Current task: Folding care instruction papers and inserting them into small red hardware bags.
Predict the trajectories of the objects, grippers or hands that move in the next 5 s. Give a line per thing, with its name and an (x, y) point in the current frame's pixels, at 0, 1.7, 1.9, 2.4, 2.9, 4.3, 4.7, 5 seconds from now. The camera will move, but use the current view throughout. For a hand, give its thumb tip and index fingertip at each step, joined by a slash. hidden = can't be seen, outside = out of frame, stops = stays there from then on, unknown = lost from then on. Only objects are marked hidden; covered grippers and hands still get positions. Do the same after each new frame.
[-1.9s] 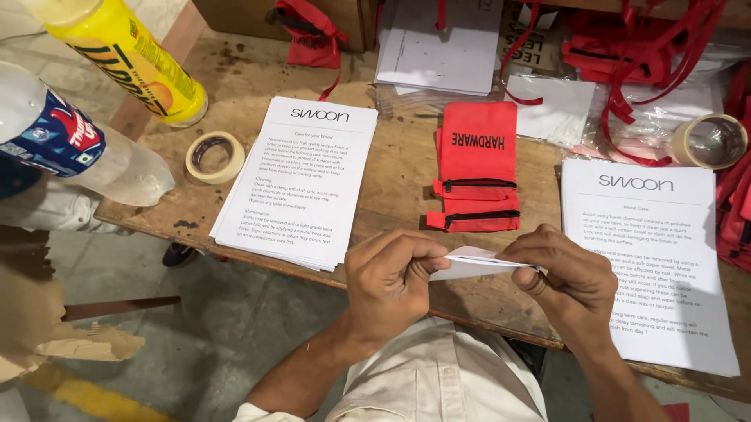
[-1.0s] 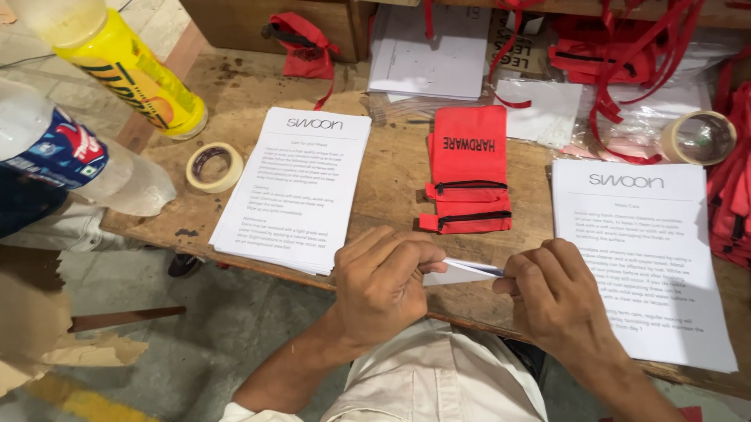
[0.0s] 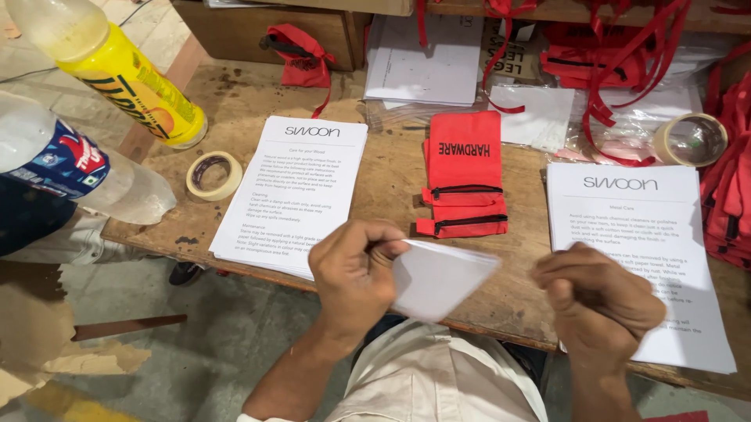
folded white instruction papers: (437, 278) (447, 283) (467, 269) (517, 250) (494, 237) (506, 240) stops
red zippered hardware bag: (465, 158) (465, 158) (465, 158) (453, 152) (458, 163) (426, 186) stops
left hand: (403, 236)/(400, 240) (427, 232)/(430, 233) (442, 205)/(446, 206) (452, 188)/(449, 177) (450, 194)/(450, 198) (449, 257)/(454, 236) (441, 249)/(447, 246) (453, 254)/(449, 244)
right hand: (553, 284)/(546, 281) (497, 309)/(509, 303) (480, 305)/(485, 290) (527, 276)/(530, 261) (515, 258)/(531, 233) (515, 260)/(530, 230) (514, 262)/(533, 231) (514, 260)/(521, 237)

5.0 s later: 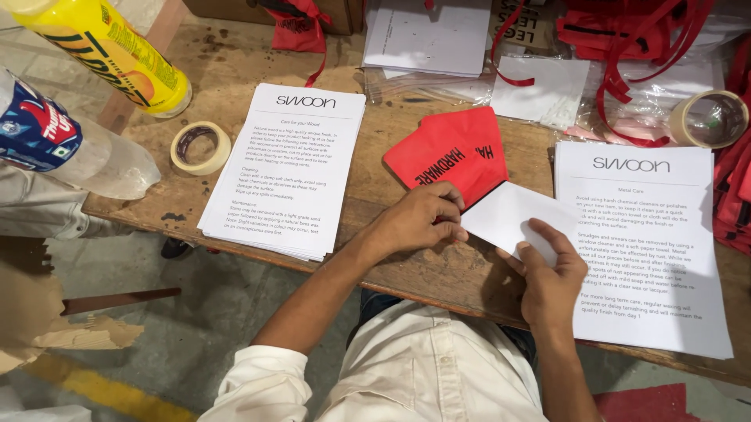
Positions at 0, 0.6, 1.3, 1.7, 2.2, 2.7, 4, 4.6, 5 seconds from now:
left hand: (460, 238)/(456, 229) (464, 235)/(461, 214) (454, 215)/(458, 203) (456, 215)/(458, 204) (456, 216)/(458, 204) (455, 216)/(458, 205) (458, 214)/(459, 203) (457, 210)/(454, 195) (461, 216)/(454, 202)
right hand: (522, 245)/(530, 221) (495, 251)/(498, 223) (484, 227)/(478, 210) (482, 224)/(477, 209) (483, 225)/(476, 209) (481, 226)/(477, 210) (477, 219)/(476, 210) (479, 221)/(478, 209) (473, 231)/(470, 221)

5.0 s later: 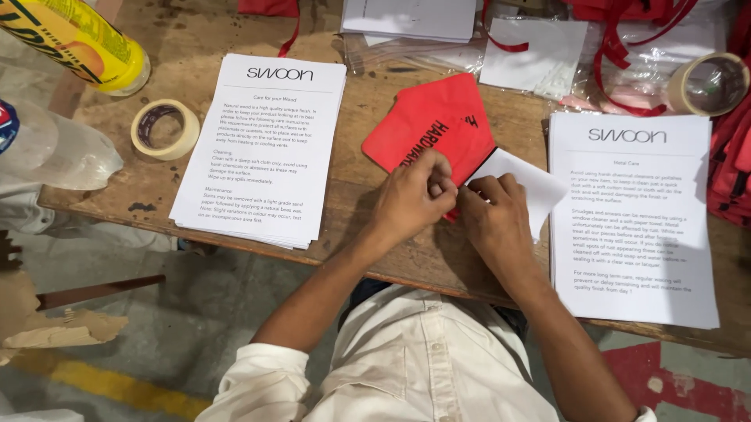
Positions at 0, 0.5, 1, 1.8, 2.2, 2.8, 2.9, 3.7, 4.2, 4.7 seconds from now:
folded white instruction papers: (519, 185) (503, 180) (497, 211) (512, 208) (546, 212) hidden hidden hidden hidden hidden
red zippered hardware bag: (422, 141) (409, 143) (435, 138) (480, 105) (474, 149) (470, 159) (484, 156) (684, 88) outside hidden
left hand: (452, 193)/(444, 178) (471, 190)/(464, 165) (474, 173)/(475, 158) (490, 181)/(496, 166) (510, 211)/(520, 193) (516, 223)/(526, 209) (512, 219)/(525, 208) (547, 229)/(571, 216) (499, 235)/(513, 223) (456, 236)/(469, 224)
right hand: (465, 208)/(462, 198) (508, 182)/(531, 148) (501, 190)/(510, 190) (517, 206)/(531, 196) (523, 219)/(523, 209) (509, 224)/(518, 225) (503, 226)/(509, 224) (692, 192)/(714, 151) (664, 161)/(660, 143) (571, 253)/(569, 232)

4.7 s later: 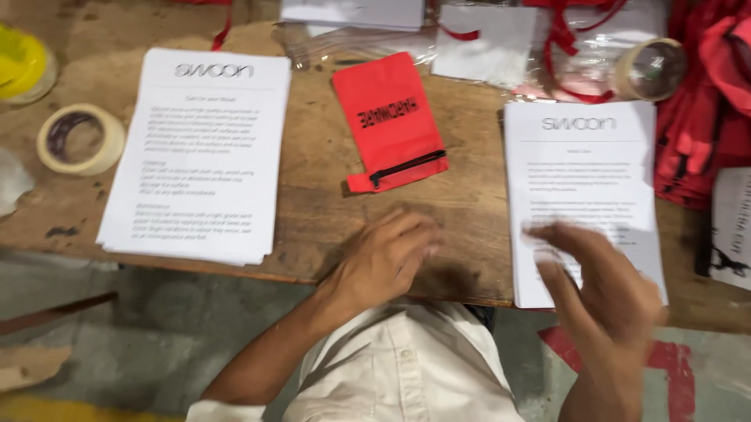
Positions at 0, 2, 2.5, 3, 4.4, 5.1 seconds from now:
wood care instruction sheet: (199, 152) (208, 143) (200, 153) (400, 230) (394, 246) (369, 172)
metal care instruction sheet: (583, 199) (583, 199) hidden hidden (470, 218) (461, 129)
left hand: (428, 250)/(441, 236) (271, 240)/(252, 220) (241, 229)/(234, 226) (302, 265)/(319, 254) (326, 255)/(327, 231) (392, 269)/(380, 221)

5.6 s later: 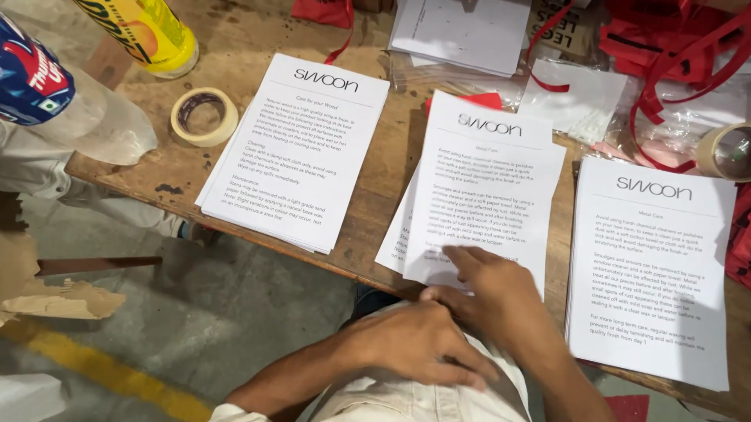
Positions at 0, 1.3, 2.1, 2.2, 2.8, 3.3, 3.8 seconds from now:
wood care instruction sheet: (399, 234) (394, 271) hidden hidden hidden hidden hidden
metal care instruction sheet: (481, 193) (478, 219) (582, 186) (572, 195) (575, 209) (550, 189) (481, 214)
left hand: (473, 368)/(486, 361) (436, 192)/(430, 181) (431, 188)/(412, 111) (449, 202)/(431, 118) (431, 178)/(427, 164) (432, 192)/(421, 174) (397, 227)/(393, 201)
right hand: (436, 284)/(456, 243) (526, 238)/(570, 219) (635, 240)/(655, 223) (621, 241)/(635, 227) (627, 238)/(646, 228) (592, 231)/(614, 216) (580, 191)/(603, 161)

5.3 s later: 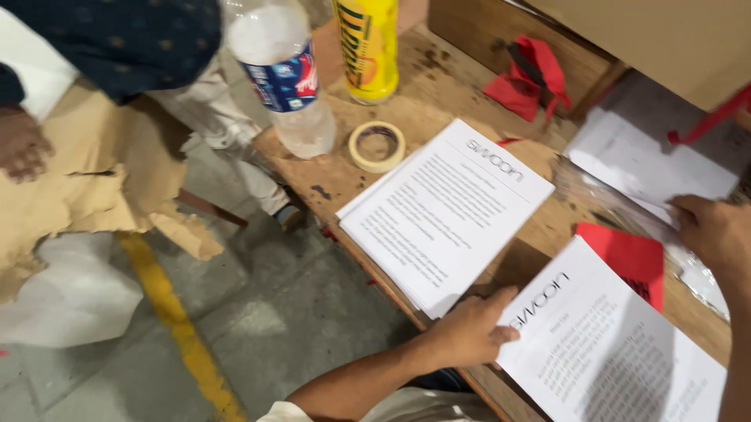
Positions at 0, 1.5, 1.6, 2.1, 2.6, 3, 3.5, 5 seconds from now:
metal care instruction sheet: (610, 346) (529, 378) (524, 380) outside outside hidden hidden hidden
media unit assembly sheet: (657, 152) (630, 375) (627, 379) (620, 385) (621, 382) (620, 383) (616, 385) (695, 362)
left hand: (516, 336)/(515, 294) (512, 318)/(512, 298) (512, 314)/(513, 297) (514, 307)/(517, 293) (521, 315)/(521, 295) (518, 312)/(519, 293) (520, 314)/(524, 296) (532, 301)/(531, 290)
right hand: (664, 212)/(670, 204) outside outside outside outside outside outside outside

